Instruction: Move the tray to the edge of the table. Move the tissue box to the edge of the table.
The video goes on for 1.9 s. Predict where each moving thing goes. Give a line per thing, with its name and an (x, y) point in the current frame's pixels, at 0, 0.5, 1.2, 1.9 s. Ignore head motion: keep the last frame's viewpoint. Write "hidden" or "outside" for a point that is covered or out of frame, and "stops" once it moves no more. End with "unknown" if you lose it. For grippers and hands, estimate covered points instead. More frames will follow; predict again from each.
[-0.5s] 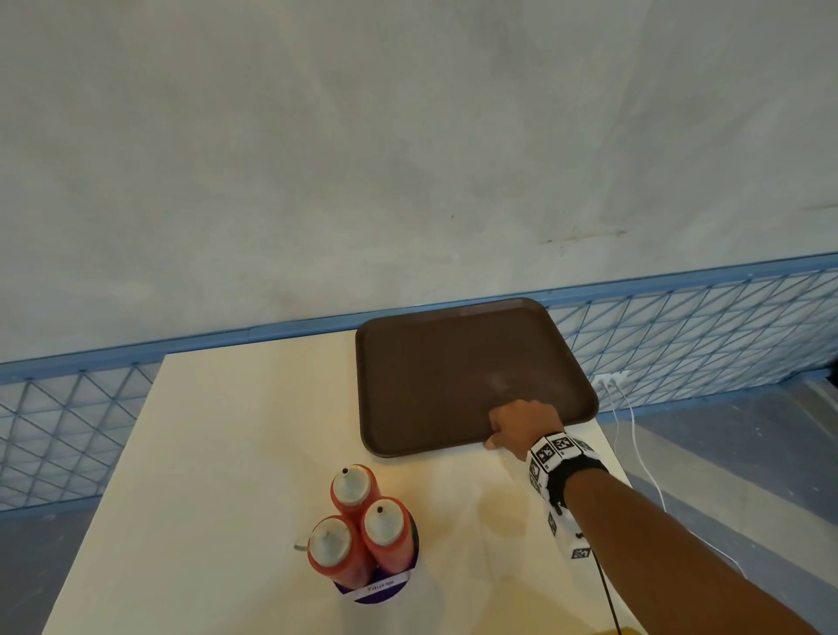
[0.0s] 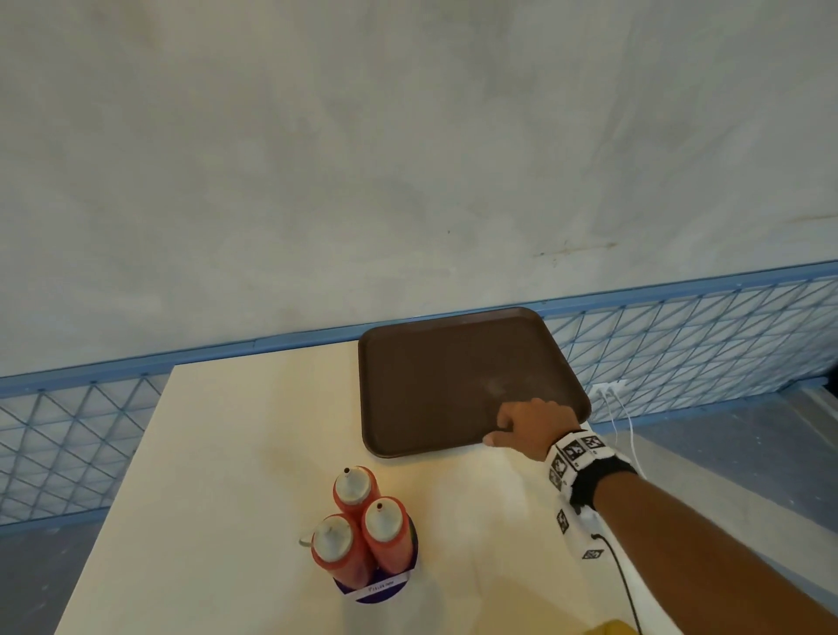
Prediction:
yellow tissue box: (611, 628) (611, 628) outside outside

